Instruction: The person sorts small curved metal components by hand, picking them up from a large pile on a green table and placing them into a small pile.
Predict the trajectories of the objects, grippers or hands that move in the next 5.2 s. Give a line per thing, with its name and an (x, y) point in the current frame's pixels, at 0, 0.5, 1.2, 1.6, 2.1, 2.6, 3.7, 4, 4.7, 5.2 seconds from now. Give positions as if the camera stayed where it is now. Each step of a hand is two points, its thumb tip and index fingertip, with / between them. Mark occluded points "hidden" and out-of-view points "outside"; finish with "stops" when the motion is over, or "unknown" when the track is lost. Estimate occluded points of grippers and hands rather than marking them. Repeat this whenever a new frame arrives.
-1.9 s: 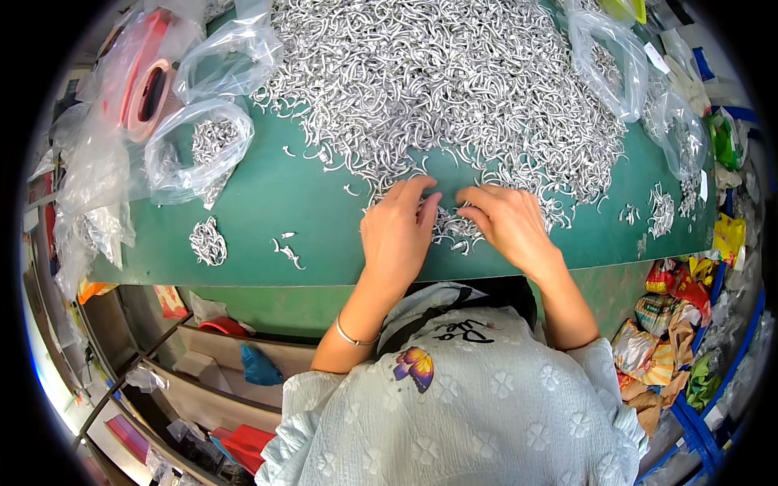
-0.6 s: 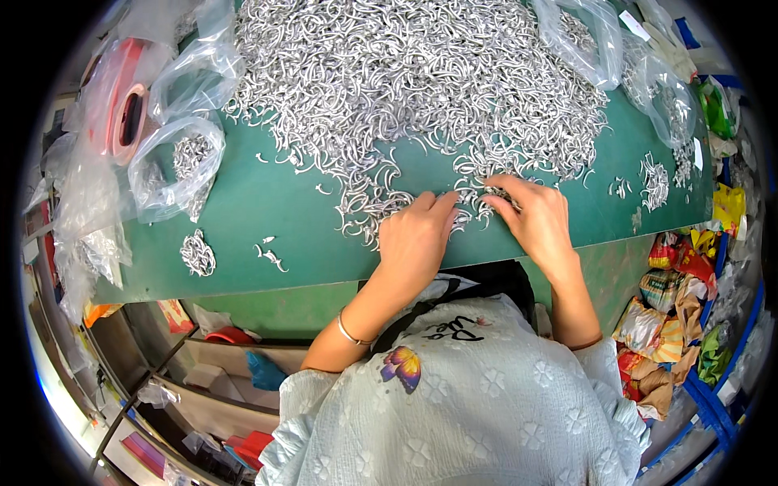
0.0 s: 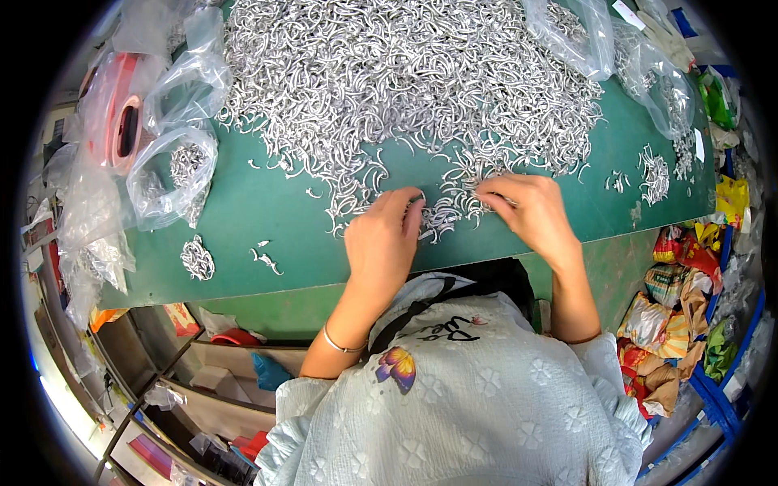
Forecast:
bunch of curved silver metal pieces: hidden (538, 183) (542, 200) (545, 201) (550, 193) (554, 185) (548, 202) (554, 179) stops
left hand: (419, 205)/(414, 196) (453, 179)/(447, 168) (448, 179)/(441, 173) (455, 184)/(450, 177) (436, 152)/(442, 185) (451, 172)/(453, 161) (453, 199)/(452, 189) (438, 181)/(453, 190) (453, 169)/(463, 171) (441, 177)/(450, 180)
right hand: (485, 197)/(486, 189) (513, 167)/(511, 162) (517, 184)/(515, 180) (518, 188)/(520, 184) (481, 190)/(487, 181) (528, 167)/(527, 166) (552, 182)/(538, 176) (529, 164)/(524, 165) (501, 179)/(503, 167) (543, 146)/(531, 149)

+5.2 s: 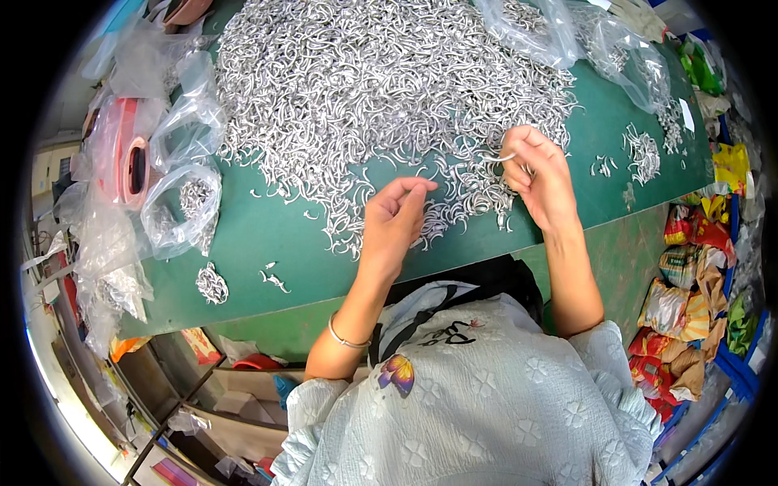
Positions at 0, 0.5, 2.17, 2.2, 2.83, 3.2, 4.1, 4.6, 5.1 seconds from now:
bunch of curved silver metal pieces: (528, 169) hidden (538, 175) (538, 175) hidden hidden (481, 196) (475, 207) (475, 208)
left hand: (422, 186)/(433, 189) (430, 192)/(441, 192) (426, 197)/(437, 198) (425, 197)/(437, 198) (423, 200)/(438, 199) (425, 199)/(438, 200) (409, 185)/(444, 179) (403, 185)/(446, 178) (401, 186)/(446, 177)
right hand: (514, 143)/(505, 147) (465, 143)/(475, 144) (525, 155)/(522, 157) (540, 147)/(535, 152) (466, 179)/(471, 172) (467, 173)/(471, 164) (448, 194)/(444, 195) (435, 210)/(435, 210) (439, 208)/(439, 207)

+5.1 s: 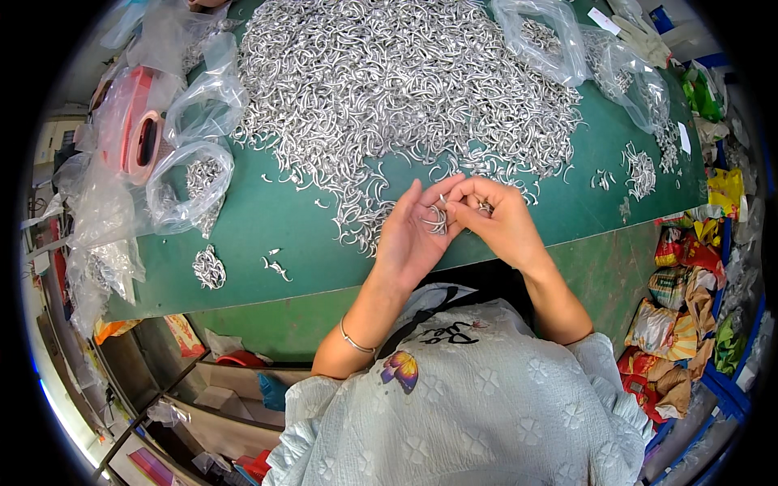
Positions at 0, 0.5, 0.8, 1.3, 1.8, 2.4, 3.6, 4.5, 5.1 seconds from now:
bunch of curved silver metal pieces: (435, 220) (434, 218) (437, 219) (425, 216) (421, 216) (416, 217) (432, 223) (435, 219) (426, 218)
left hand: (415, 182)/(457, 178) (416, 180)/(461, 177) (415, 183)/(458, 177) (410, 185)/(443, 173) (458, 210)/(462, 194) (422, 182)/(433, 176) (464, 222)/(462, 219) (459, 212)/(452, 208) (416, 188)/(448, 192)
right hand: (450, 205)/(450, 205) (481, 185)/(465, 190) (458, 188)/(443, 199) (500, 161)/(455, 167) (488, 169)/(443, 191) (490, 165)/(444, 185) (496, 164)/(457, 167) (493, 178)/(459, 172) (498, 178)/(476, 179)

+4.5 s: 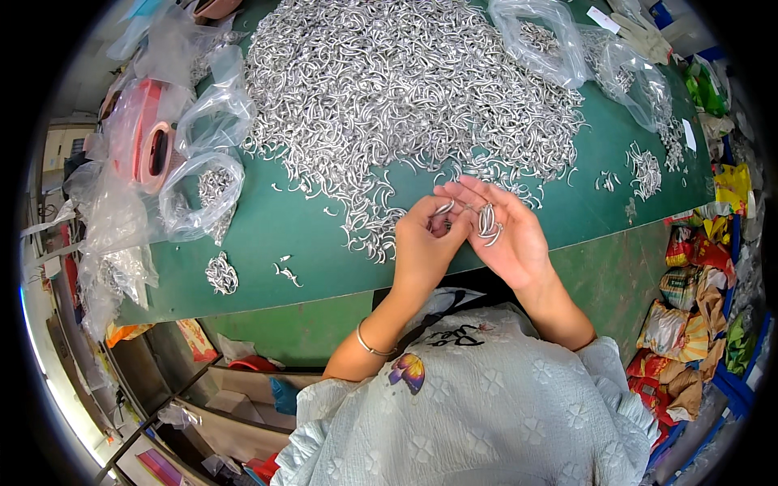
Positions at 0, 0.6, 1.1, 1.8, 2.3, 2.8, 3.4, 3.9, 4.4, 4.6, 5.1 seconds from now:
bunch of curved silver metal pieces: (440, 225) (431, 225) (433, 220) (434, 221) (430, 223) (446, 227) (417, 236) (424, 243) (414, 248) (422, 240) (419, 235)
bunch of curved silver metal pieces: (487, 224) (495, 220) hidden hidden hidden (486, 214) hidden hidden (500, 191) (498, 198) (533, 192)
left hand: (463, 218)/(456, 214) (421, 195)/(451, 198) (414, 204)/(441, 160) (413, 205)/(445, 163) (414, 200)/(441, 166) (427, 198)/(457, 181) (400, 204)/(421, 204) (414, 209)/(440, 210) (400, 204)/(427, 217) (407, 203)/(438, 196) (403, 205)/(432, 193)
right hand: (496, 184)/(463, 179) (501, 183)/(479, 185) (497, 192)/(481, 194) (458, 218)/(454, 209) (488, 188)/(479, 203) (454, 205)/(457, 202) (533, 155)/(516, 166) (449, 162)/(455, 154) (483, 163)/(472, 169) (480, 173)/(468, 180) (543, 147)/(540, 153)

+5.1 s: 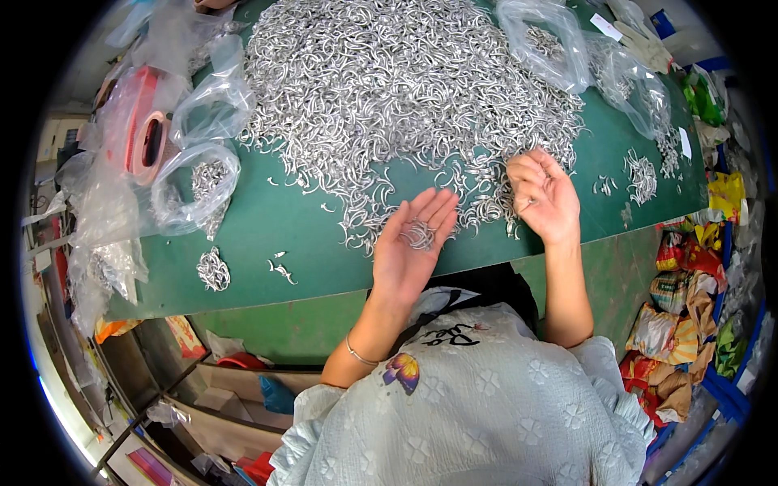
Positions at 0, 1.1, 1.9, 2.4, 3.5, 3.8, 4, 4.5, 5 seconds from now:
bunch of curved silver metal pieces: (418, 234) (438, 237) (442, 247) (451, 243) (452, 239) (452, 241) (447, 242) (442, 242) (441, 244)
bunch of curved silver metal pieces: (532, 194) (529, 204) (538, 205) (528, 207) (536, 208) (538, 209) (539, 202) (541, 187) (550, 201)
left hand: (403, 203)/(432, 192) (432, 202)/(461, 193) (448, 212)/(465, 208) (450, 215)/(470, 215) (441, 205)/(479, 202) (437, 206)/(478, 202) (432, 208)/(470, 202) (429, 210)/(463, 201) (427, 212)/(456, 204)
right hand: (544, 150)/(541, 156) (501, 202)/(496, 200) (516, 202)/(524, 200) (502, 198)/(504, 201) (514, 193)/(511, 200) (545, 178)/(537, 190) (542, 179)/(531, 191) (519, 185)/(523, 179) (531, 198)/(535, 192)

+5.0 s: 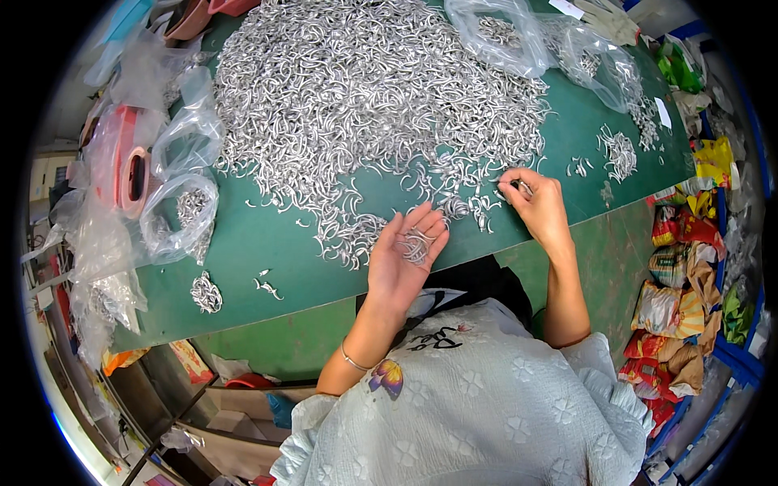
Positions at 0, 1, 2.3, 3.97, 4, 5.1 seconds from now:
bunch of curved silver metal pieces: (415, 245) (418, 244) (423, 240) (393, 258) (393, 258) (376, 257)
bunch of curved silver metal pieces: (524, 190) hidden (508, 195) hidden hidden hidden
left hand: (397, 215)/(426, 205) (396, 212)/(429, 204) (377, 205)/(436, 189) (390, 222)/(394, 257) (388, 223)/(392, 256) (369, 225)/(378, 252)
right hand: (504, 189)/(507, 183) (493, 178)/(495, 168) (478, 186)/(475, 188) (464, 147)/(454, 159) (455, 151)/(447, 159) (432, 207)/(427, 191)

